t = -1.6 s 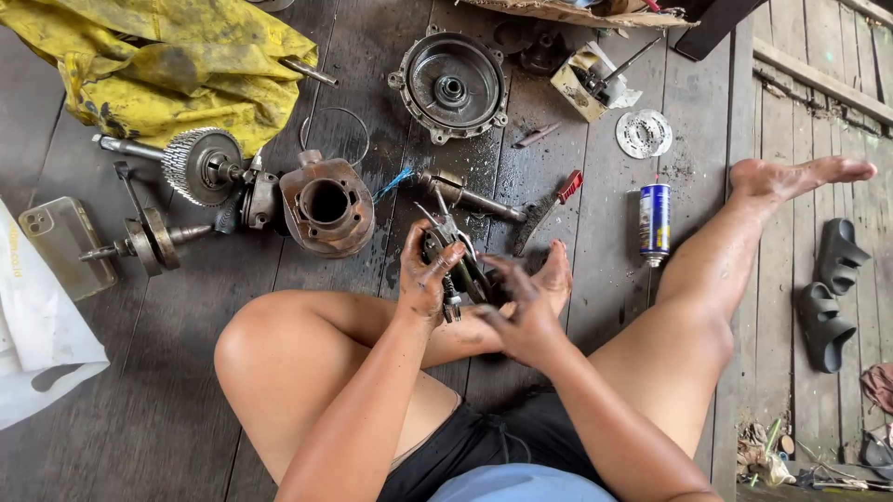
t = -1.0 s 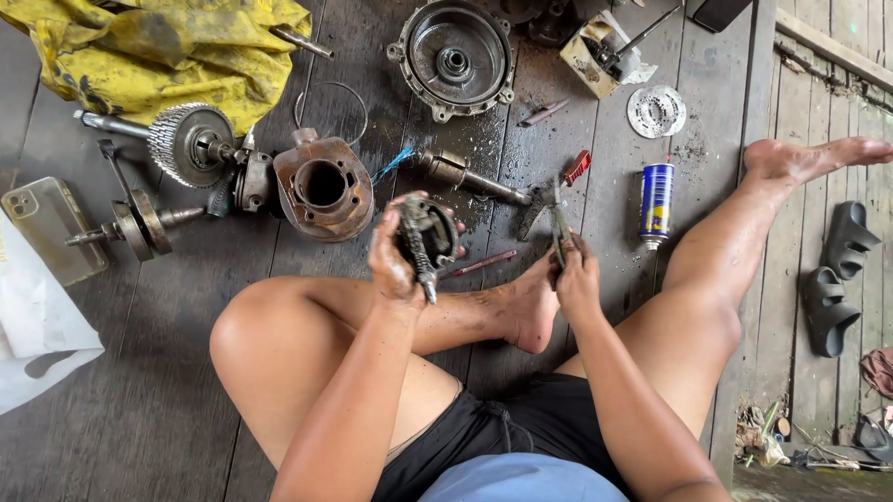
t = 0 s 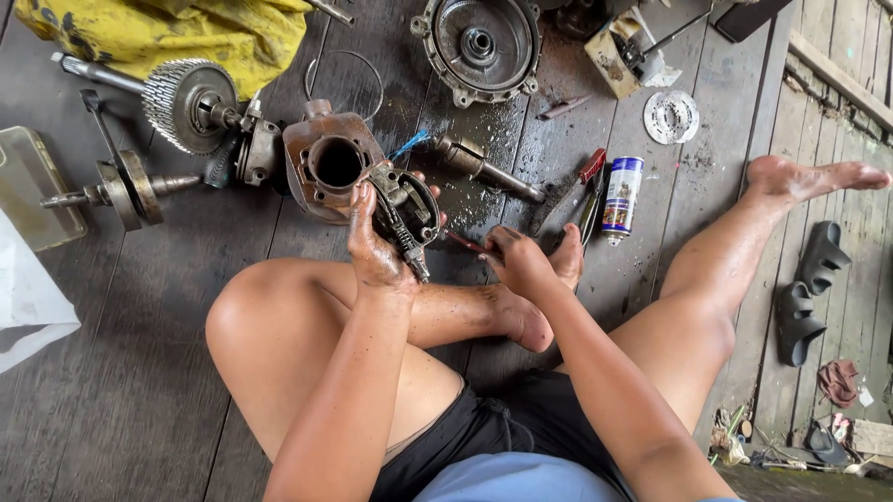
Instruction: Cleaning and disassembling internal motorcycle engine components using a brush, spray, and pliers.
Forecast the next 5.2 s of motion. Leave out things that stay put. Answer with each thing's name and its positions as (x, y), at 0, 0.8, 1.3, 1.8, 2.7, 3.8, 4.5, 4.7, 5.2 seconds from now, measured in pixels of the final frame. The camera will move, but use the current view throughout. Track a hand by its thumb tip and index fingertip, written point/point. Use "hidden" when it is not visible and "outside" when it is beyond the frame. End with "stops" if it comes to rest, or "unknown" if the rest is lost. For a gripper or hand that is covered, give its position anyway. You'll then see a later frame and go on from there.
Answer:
round metal engine part with spring: (403, 212) (447, 231) (433, 231) (439, 232) (444, 219) (433, 219) (463, 245) (458, 241) (463, 250)
red toothbrush: (469, 244) (491, 269) (512, 274) (486, 286) (521, 257) (492, 272) (495, 261) (482, 266) (515, 236)
left hand: (362, 186)/(379, 169) (425, 201)/(454, 182) (395, 201)/(427, 183) (413, 218)/(439, 187) (441, 196)/(453, 172) (438, 201)/(434, 180) (489, 219)/(471, 212) (491, 220)/(468, 215) (477, 209)/(462, 217)
right hand: (484, 259)/(490, 246) (537, 271)/(532, 261) (562, 326)/(549, 286) (536, 328)/(517, 290) (584, 296)/(560, 284) (565, 309)/(548, 285) (557, 256)/(546, 250) (547, 259)/(533, 249) (559, 240)/(552, 233)

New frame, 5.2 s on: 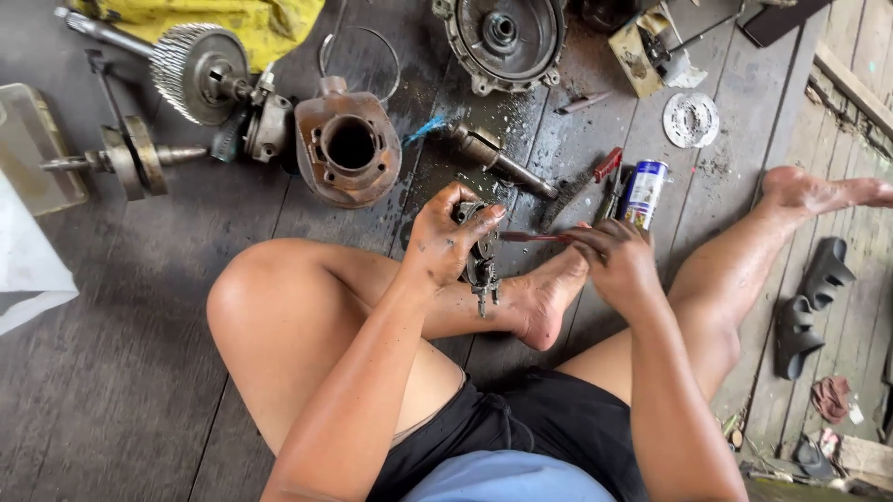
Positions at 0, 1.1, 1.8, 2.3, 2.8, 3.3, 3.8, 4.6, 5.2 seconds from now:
round metal engine part with spring: (480, 248) (485, 257) (492, 256) (460, 218) (456, 213) (474, 226) (478, 239) (472, 229) (473, 231)
red toothbrush: (540, 237) (549, 248) (556, 249) (533, 263) (553, 247) (537, 263) (529, 278) (545, 252) (535, 264)
left hand: (498, 208)/(481, 215) (492, 203)/(497, 212) (488, 219)/(501, 219) (486, 199)/(463, 180) (474, 196)/(457, 187) (492, 204)/(479, 194) (500, 214)/(494, 196) (489, 200)/(482, 189) (490, 204)/(487, 193)
right hand: (575, 244)/(568, 238) (585, 254)/(572, 244) (582, 254)/(572, 244) (575, 272)/(563, 263) (598, 258)/(584, 248) (567, 274)/(559, 266) (554, 272)/(553, 265) (579, 258)/(581, 252) (565, 259)/(565, 262)

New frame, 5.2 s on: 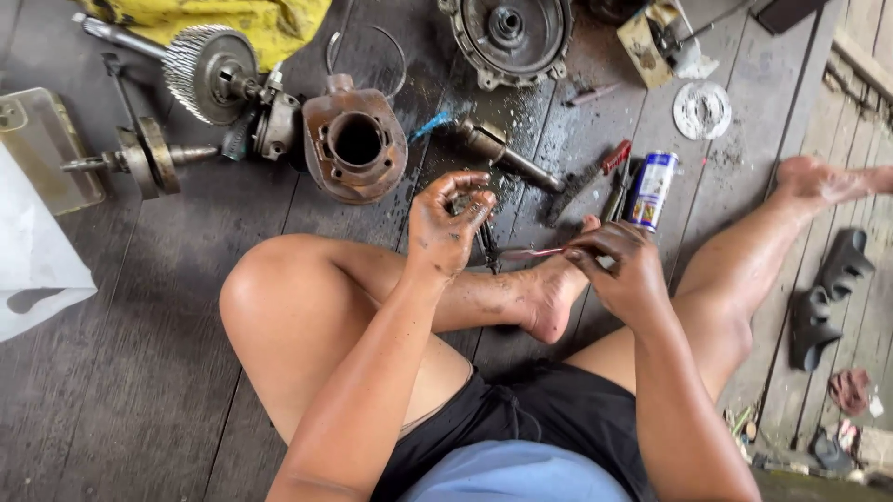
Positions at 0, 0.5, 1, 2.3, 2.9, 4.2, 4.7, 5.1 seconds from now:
round metal engine part with spring: (474, 220) (477, 224) (480, 227) (488, 266) (495, 275) (493, 268) (492, 263) (487, 262)
red toothbrush: (539, 252) (549, 232) (528, 245) (525, 283) (548, 243) (537, 270) (540, 265) (551, 248)
left hand: (490, 192)/(488, 181) (490, 190)/(491, 181) (491, 193)/(493, 183) (485, 227)/(513, 183) (496, 233)/(521, 192) (492, 214)/(520, 186) (486, 204)/(509, 181) (473, 208)/(503, 178)
right hand: (569, 247)/(569, 250) (576, 241)/(574, 241) (552, 244)/(558, 242) (546, 273)/(554, 271) (565, 244)/(571, 244) (563, 257)/(571, 261) (561, 262)/(566, 266) (570, 247)/(572, 250)

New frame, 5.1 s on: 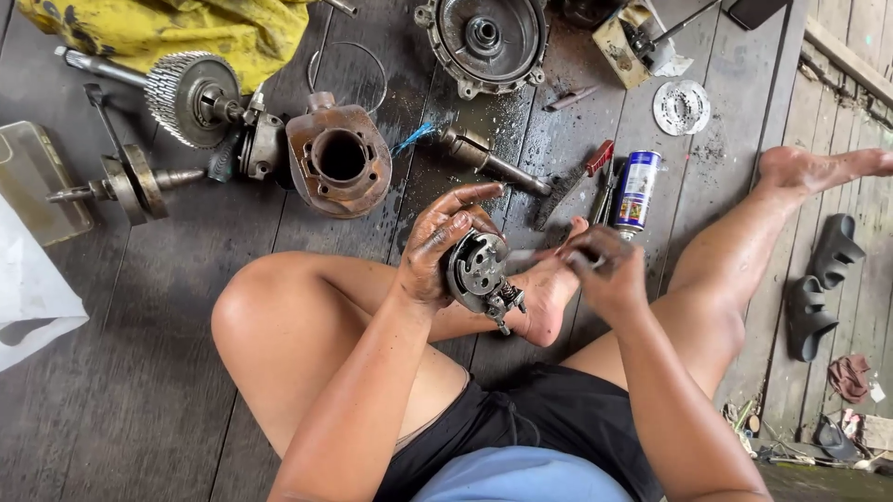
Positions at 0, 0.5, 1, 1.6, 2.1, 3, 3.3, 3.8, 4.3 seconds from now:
red toothbrush: (544, 254) (542, 262) (526, 283) (545, 252) (528, 264) (536, 256) (524, 275) stops
left hand: (463, 218)/(492, 188) (471, 223)/(493, 184) (476, 225)/(496, 187) (477, 226)/(498, 190) (479, 224)/(496, 190) (484, 228)/(498, 194) (485, 231)/(500, 196) (477, 230)/(498, 196) (469, 226)/(489, 193)
right hand: (563, 252)/(565, 255) (547, 262)/(554, 266) (552, 278)/(561, 267) (561, 247)/(564, 250) (548, 257)/(551, 262) (561, 255)/(562, 256) (547, 266)/(552, 271) (539, 273)/(545, 272) (534, 268)/(543, 271)

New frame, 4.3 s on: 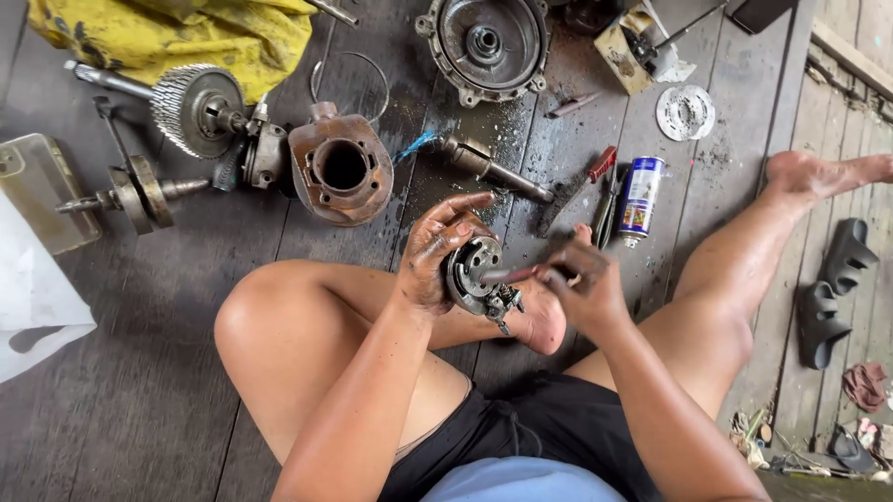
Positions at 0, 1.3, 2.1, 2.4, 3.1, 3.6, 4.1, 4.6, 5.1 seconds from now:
round metal engine part with spring: (476, 273) (473, 266) (476, 268) (474, 268) (474, 262) (469, 254) (463, 227) (460, 236) (460, 240)
red toothbrush: (520, 275) (518, 270) (519, 283) (521, 285) (542, 283) (515, 308) (490, 284) (536, 266) (529, 263)
left hand: (466, 229)/(487, 196) (457, 223)/(474, 189) (460, 225)/(481, 191) (459, 228)/(479, 193) (456, 224)/(473, 191) (440, 210)/(467, 193) (427, 205)/(452, 171) (433, 216)/(450, 184) (437, 221)/(450, 186)
right hand: (533, 270)/(542, 273) (537, 276)/(542, 273) (541, 281)/(550, 281) (535, 284)/(545, 284) (556, 281)/(564, 281) (496, 316)/(519, 306) (467, 302)/(484, 287) (549, 265)/(549, 272) (542, 263)/(542, 269)

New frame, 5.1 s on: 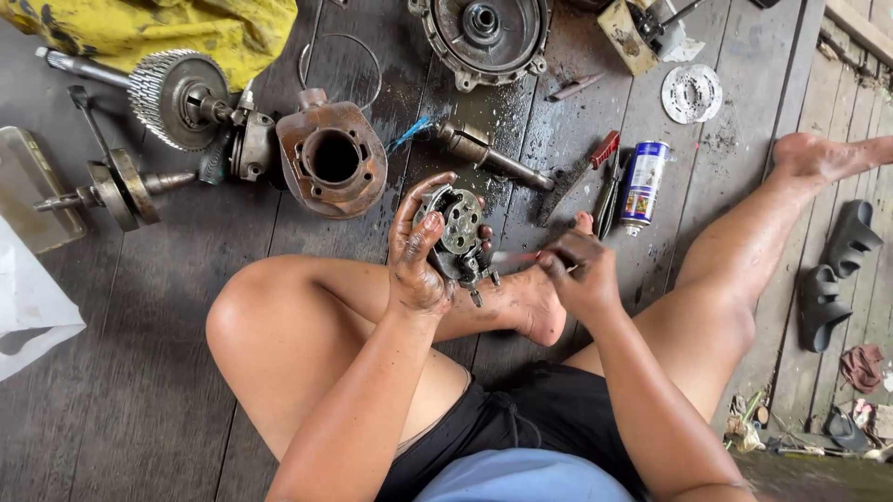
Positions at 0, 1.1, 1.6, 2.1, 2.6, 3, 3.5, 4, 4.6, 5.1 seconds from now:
round metal engine part with spring: (456, 234) (458, 231) (465, 240) (464, 238) (460, 232) (468, 237) (472, 242) (470, 242) (471, 243) (471, 250)
red toothbrush: (527, 257) (541, 243) (521, 253) (523, 258) (528, 282) (503, 304) (528, 268) (539, 243) (535, 267) (532, 260)
left hand: (433, 215)/(446, 178) (436, 213)/(446, 176) (442, 228)/(462, 187) (455, 222)/(462, 183) (439, 216)/(461, 181) (451, 225)/(471, 189) (458, 227)/(480, 192) (454, 227)/(478, 194) (454, 228)/(480, 192) (468, 250)/(493, 203)
right hand: (541, 257)/(541, 262) (564, 253)/(565, 259) (508, 285)/(504, 305) (498, 282)/(496, 293) (562, 282)/(536, 280) (526, 291)/(541, 284) (544, 263)/(552, 264) (549, 243)/(553, 251) (552, 267)/(555, 274) (543, 260)/(543, 261)

